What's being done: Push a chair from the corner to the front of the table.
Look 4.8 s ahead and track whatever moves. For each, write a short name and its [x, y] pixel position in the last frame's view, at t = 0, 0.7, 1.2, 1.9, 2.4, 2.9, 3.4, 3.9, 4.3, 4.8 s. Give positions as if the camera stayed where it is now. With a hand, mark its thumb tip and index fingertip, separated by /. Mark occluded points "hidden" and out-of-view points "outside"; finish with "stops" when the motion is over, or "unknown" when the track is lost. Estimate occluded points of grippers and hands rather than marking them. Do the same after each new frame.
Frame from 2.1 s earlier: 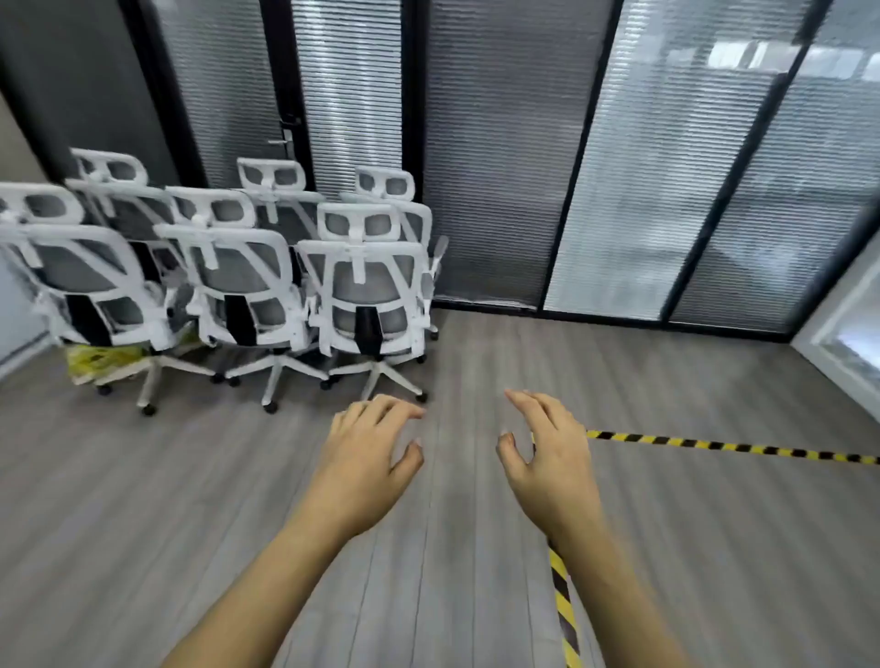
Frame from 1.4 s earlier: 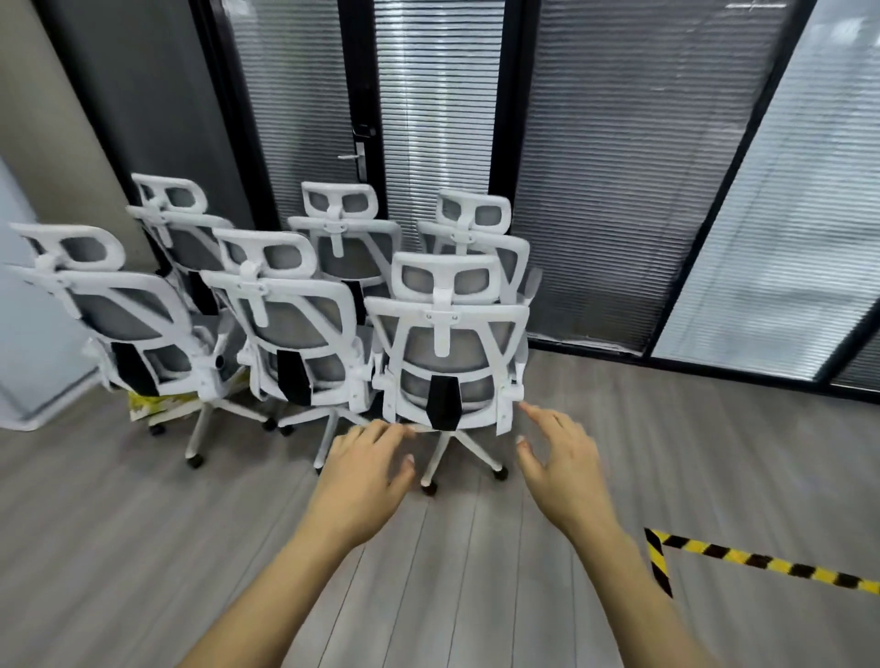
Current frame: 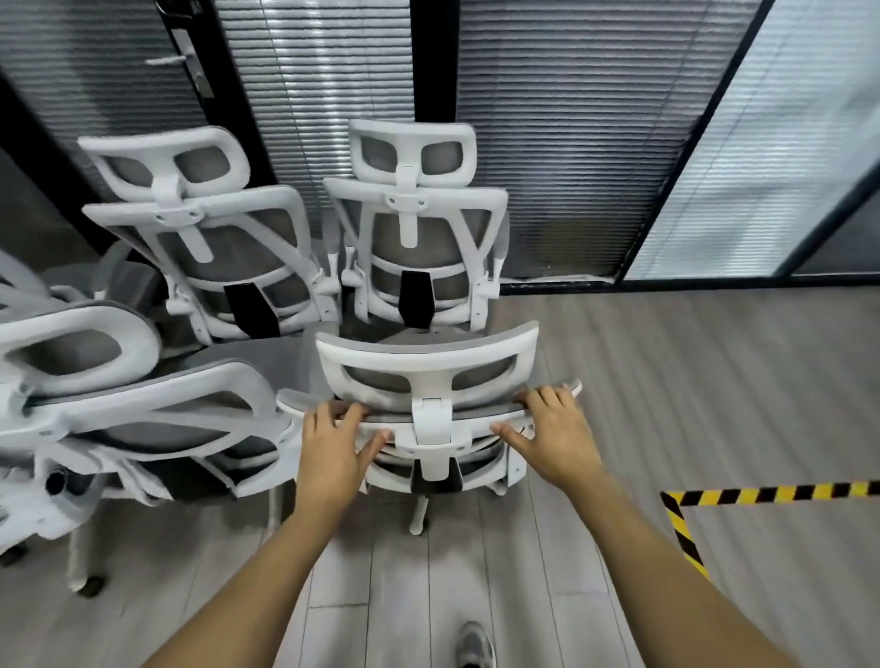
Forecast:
white mesh office chair: [433, 434] outside outside hidden hidden hidden hidden hidden hidden hidden
left hand: [386, 435]/[367, 420] outside outside unknown
right hand: [497, 428]/[520, 413] outside unknown

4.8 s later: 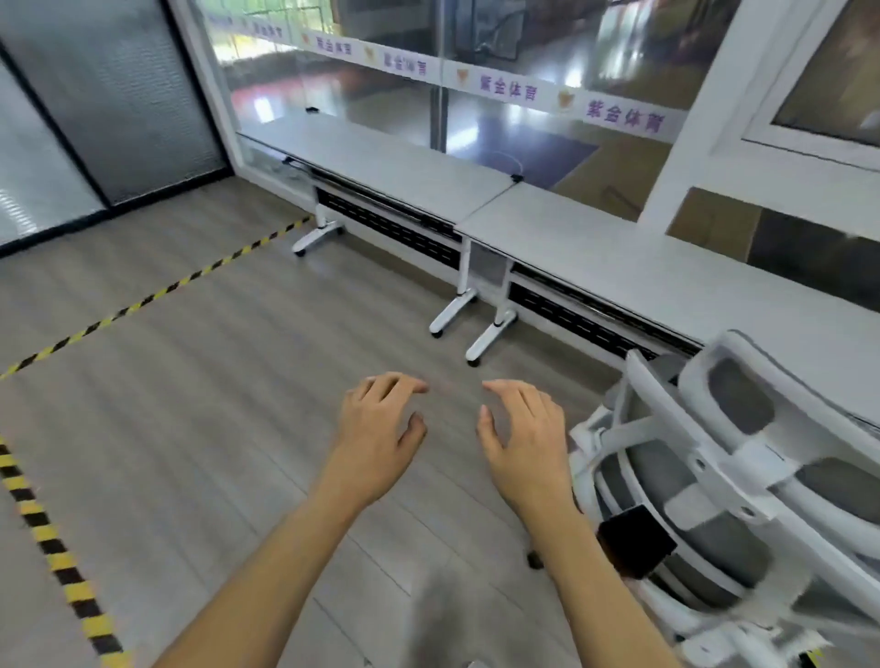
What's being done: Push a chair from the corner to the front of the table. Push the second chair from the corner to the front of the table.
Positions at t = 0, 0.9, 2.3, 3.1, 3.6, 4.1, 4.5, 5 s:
left hand: [402, 415]/[410, 392] outside unknown
right hand: [473, 412]/[473, 388] outside unknown

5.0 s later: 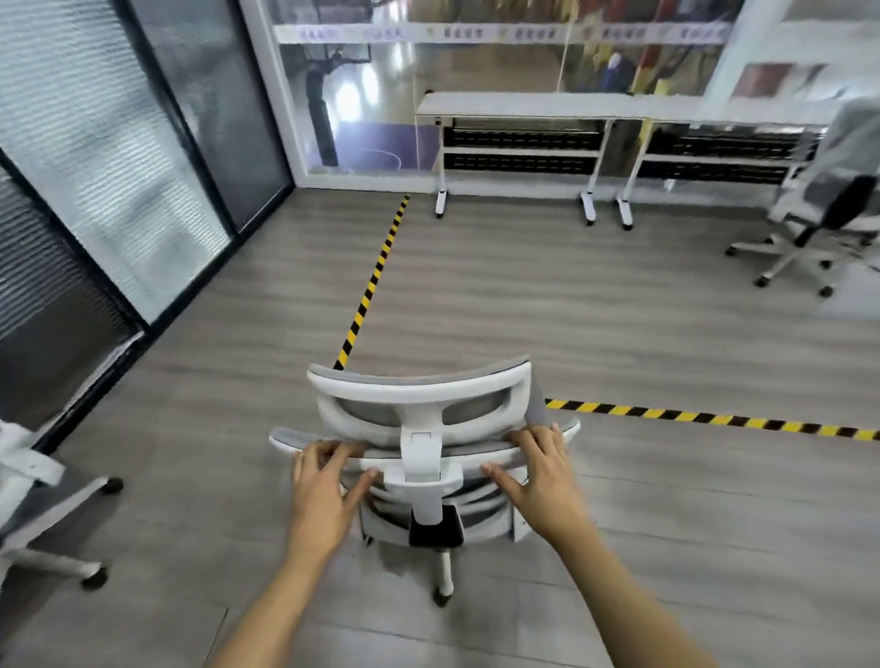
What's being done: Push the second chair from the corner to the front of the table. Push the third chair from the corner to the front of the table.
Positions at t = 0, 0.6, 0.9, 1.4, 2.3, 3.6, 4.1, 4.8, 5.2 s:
white mesh office chair: [428, 475] [587, 297] [647, 248] [701, 198] [715, 147] [681, 173] stops
left hand: [383, 461]/[373, 442] [573, 255]/[569, 245] [639, 204]/[635, 197] [708, 147]/[699, 144] [726, 99]/[723, 94] [685, 93]/[674, 90] [668, 168]/[658, 166] [662, 416]/[651, 427] outside
right hand: [495, 454]/[510, 437] [653, 263]/[660, 262] [709, 215]/[716, 216] [763, 155]/[768, 156] [774, 99]/[776, 100] [684, 89]/[674, 83] [647, 154]/[634, 152] [582, 387]/[568, 402] outside

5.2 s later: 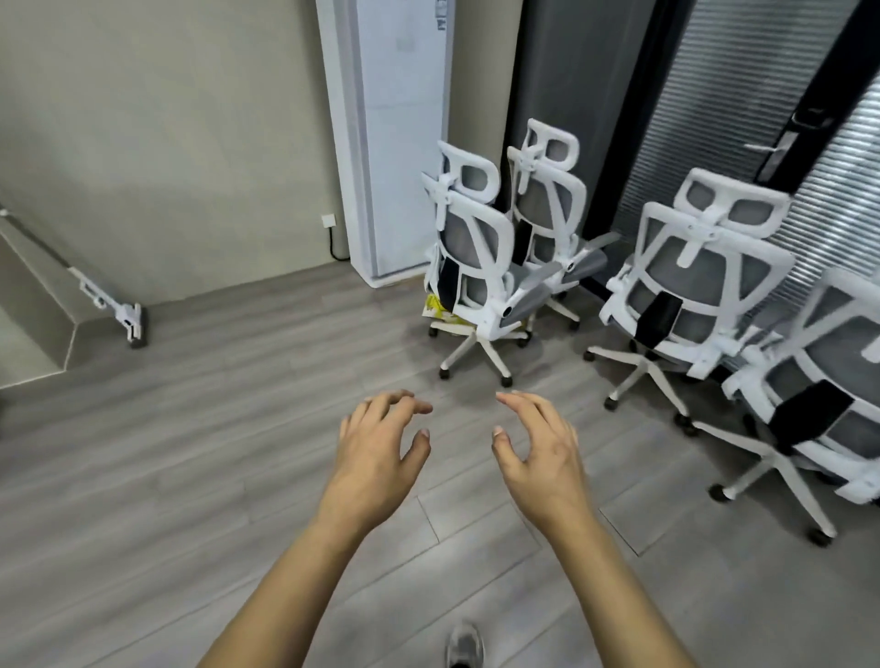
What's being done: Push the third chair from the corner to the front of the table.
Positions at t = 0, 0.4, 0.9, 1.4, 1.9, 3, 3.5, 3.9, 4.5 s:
white mesh office chair: [470, 259] [470, 259] [470, 259] [464, 255] [459, 268] [465, 381] [531, 580] outside hidden
left hand: [423, 415]/[431, 395] [417, 255]/[420, 247] [398, 182]/[403, 177] [426, 168]/[432, 168] [425, 183]/[426, 185] [463, 273]/[477, 275] [561, 444]/[580, 448] outside unknown
right hand: [497, 419]/[495, 384] [467, 253]/[465, 237] [446, 185]/[447, 176] [462, 191]/[471, 196] [447, 197]/[457, 204] [418, 303]/[415, 321] [475, 501]/[474, 550] outside unknown

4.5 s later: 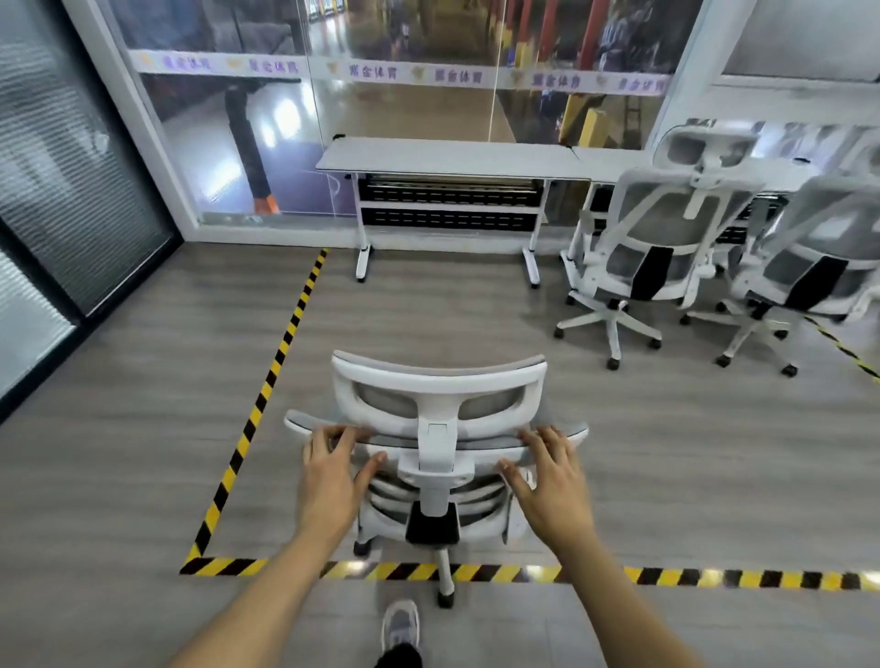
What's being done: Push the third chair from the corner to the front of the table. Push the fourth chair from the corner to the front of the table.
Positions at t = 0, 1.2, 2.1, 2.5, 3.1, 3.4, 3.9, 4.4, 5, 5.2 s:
white mesh office chair: [436, 472] [458, 242] [461, 225] stops
left hand: [382, 452]/[370, 435] [438, 180]/[432, 163] [440, 162]/[437, 157] [392, 169]/[380, 172] [207, 384]/[179, 398] outside unknown
right hand: [505, 459]/[520, 431] [499, 183]/[502, 174] [471, 158]/[467, 151] [405, 166]/[394, 157] [211, 342]/[177, 346] outside unknown

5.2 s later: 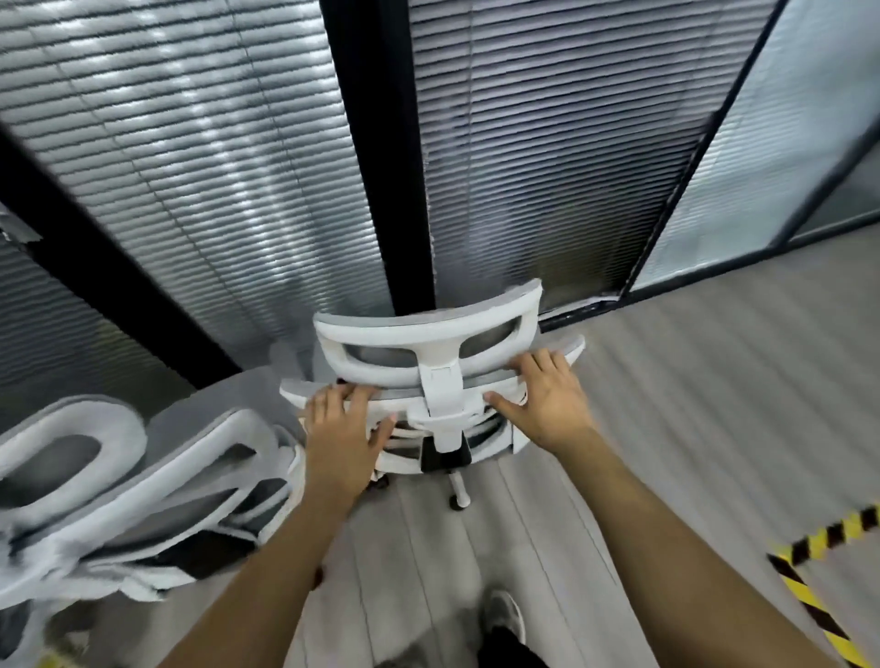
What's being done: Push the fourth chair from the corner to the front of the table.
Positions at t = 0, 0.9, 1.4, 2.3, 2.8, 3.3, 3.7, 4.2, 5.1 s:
white mesh office chair: [441, 406] outside outside hidden hidden hidden hidden hidden hidden
left hand: [391, 415]/[373, 395] outside/[669, 654] outside unknown
right hand: [489, 393]/[513, 373] outside unknown

